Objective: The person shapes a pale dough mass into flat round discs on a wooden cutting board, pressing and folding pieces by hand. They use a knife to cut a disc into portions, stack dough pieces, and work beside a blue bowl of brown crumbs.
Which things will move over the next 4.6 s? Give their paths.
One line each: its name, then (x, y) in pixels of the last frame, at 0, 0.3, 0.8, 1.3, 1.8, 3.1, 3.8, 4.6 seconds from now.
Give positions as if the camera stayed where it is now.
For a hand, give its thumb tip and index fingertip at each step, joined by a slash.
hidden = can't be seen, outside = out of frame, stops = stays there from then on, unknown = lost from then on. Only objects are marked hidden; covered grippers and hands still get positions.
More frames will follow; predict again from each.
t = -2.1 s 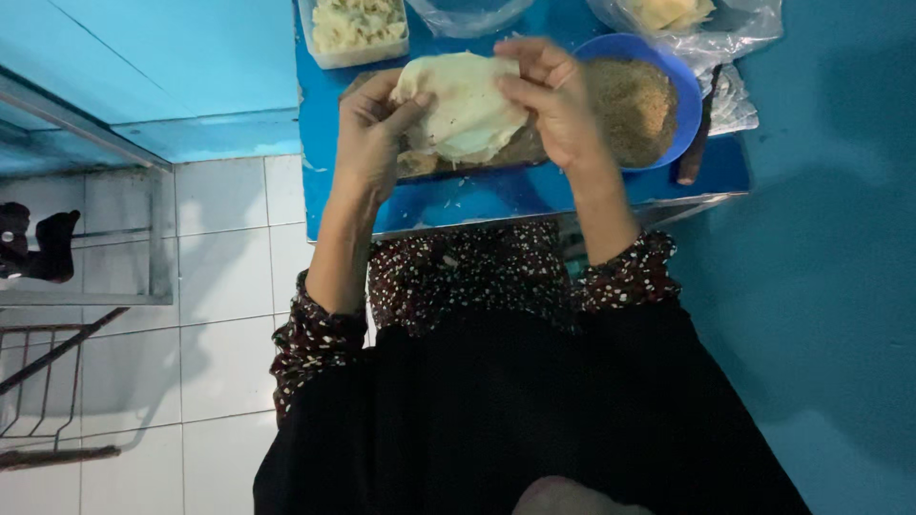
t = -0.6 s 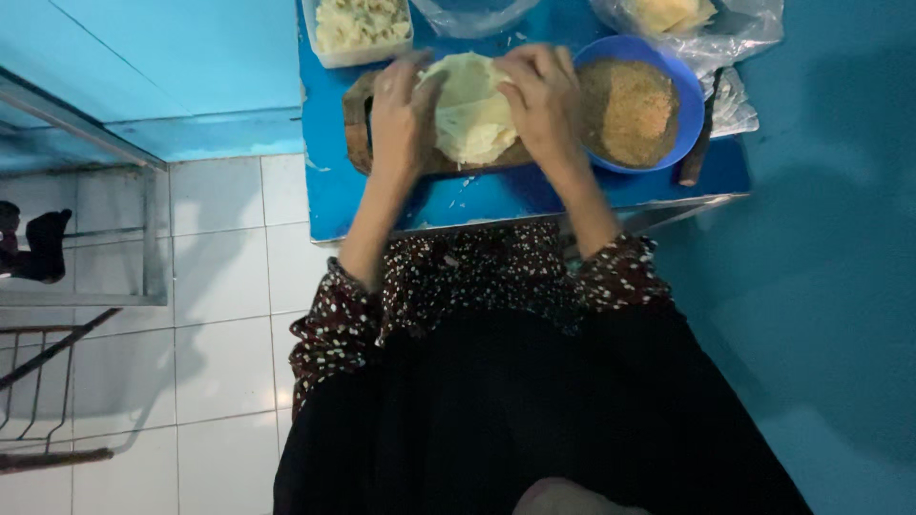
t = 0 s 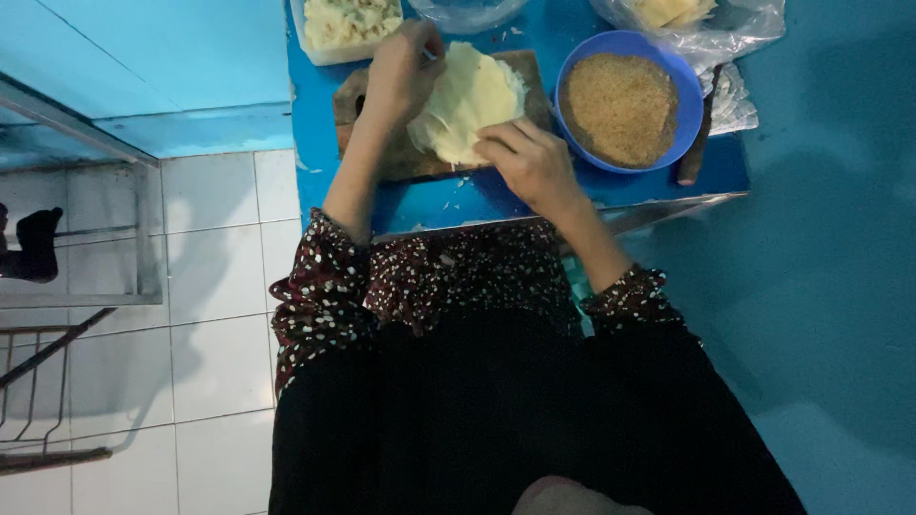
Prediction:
kitchen knife with brown handle: (701, 132) (701, 132) (701, 132) (701, 132) (698, 118) (728, 172) (487, 119) (481, 125)
left hand: (441, 59)/(437, 45) (453, 102)/(443, 70) (459, 148)/(444, 87) (449, 147)/(441, 86) (445, 144)/(432, 78) (505, 178)/(503, 130) (473, 202)/(467, 158) (472, 210)/(467, 162)
right hand: (488, 155)/(480, 148) (493, 149)/(485, 136) (480, 136)/(500, 81) (483, 138)/(494, 83) (676, 147)/(698, 121) (701, 224)/(731, 178) (511, 187)/(516, 145) (504, 198)/(509, 153)

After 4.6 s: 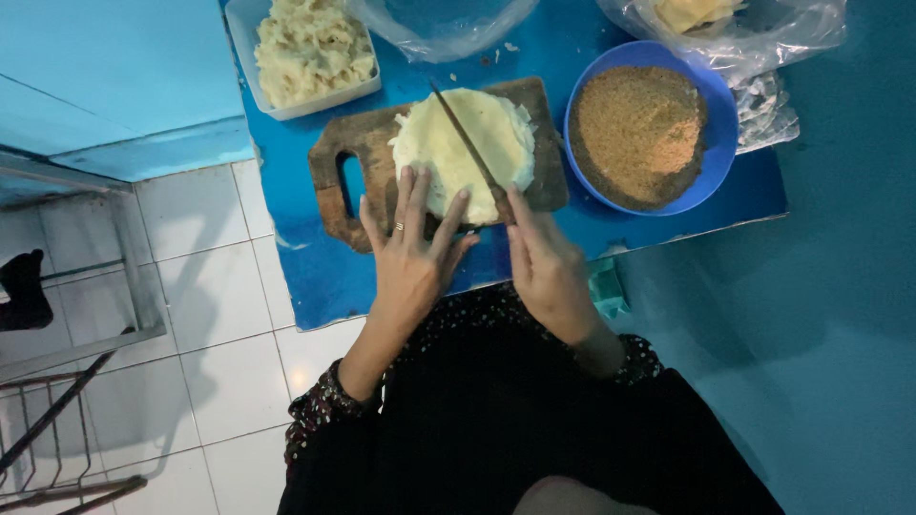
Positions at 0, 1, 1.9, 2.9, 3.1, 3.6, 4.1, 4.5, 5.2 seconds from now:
kitchen knife with brown handle: (479, 163) (474, 174) (477, 189) (466, 165) (472, 170) (467, 159) (492, 177) (487, 179) (492, 189)
left hand: (475, 238)/(466, 190) (466, 256)/(471, 207) (402, 173)/(465, 134) (397, 152)/(471, 102) (392, 143)/(464, 96) (403, 154)/(475, 105) (404, 154)/(474, 99) (402, 161)/(470, 94) (403, 142)/(461, 80)
right hand: (510, 231)/(513, 184) (507, 243)/(506, 194) (490, 239)/(491, 191) (496, 211)/(480, 161) (497, 212)/(480, 160) (496, 203)/(482, 157) (527, 226)/(502, 181) (516, 241)/(505, 201) (525, 240)/(507, 201)

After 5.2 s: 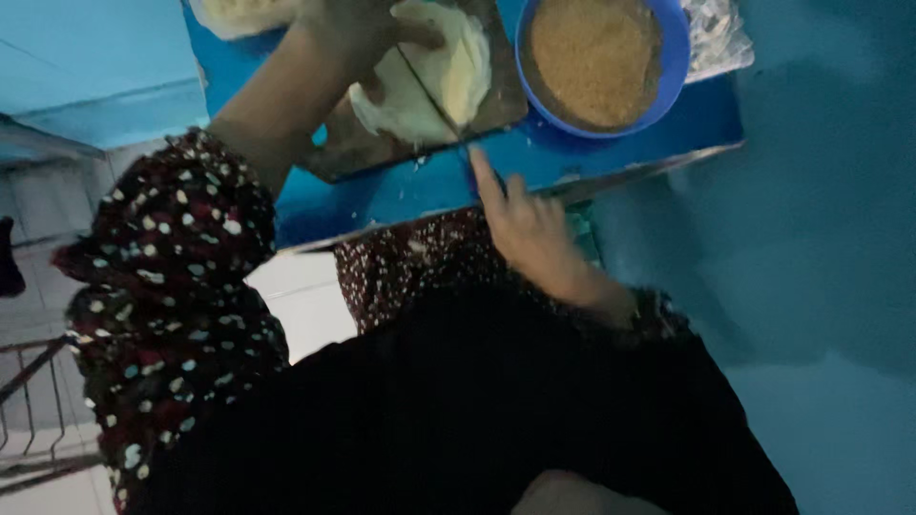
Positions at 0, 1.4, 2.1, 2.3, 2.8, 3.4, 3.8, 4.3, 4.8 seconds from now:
kitchen knife with brown handle: (457, 133) (470, 150) (491, 168) (481, 155) (578, 179) (451, 104) (449, 106) (699, 215) (670, 71)
right hand: (492, 189)/(471, 145) (514, 212)/(496, 172) (535, 228)/(520, 186) (517, 218)/(504, 176) (628, 229)/(617, 182) (479, 158)/(472, 107) (489, 161)/(465, 108) (692, 231)/(718, 184) (649, 104)/(685, 72)

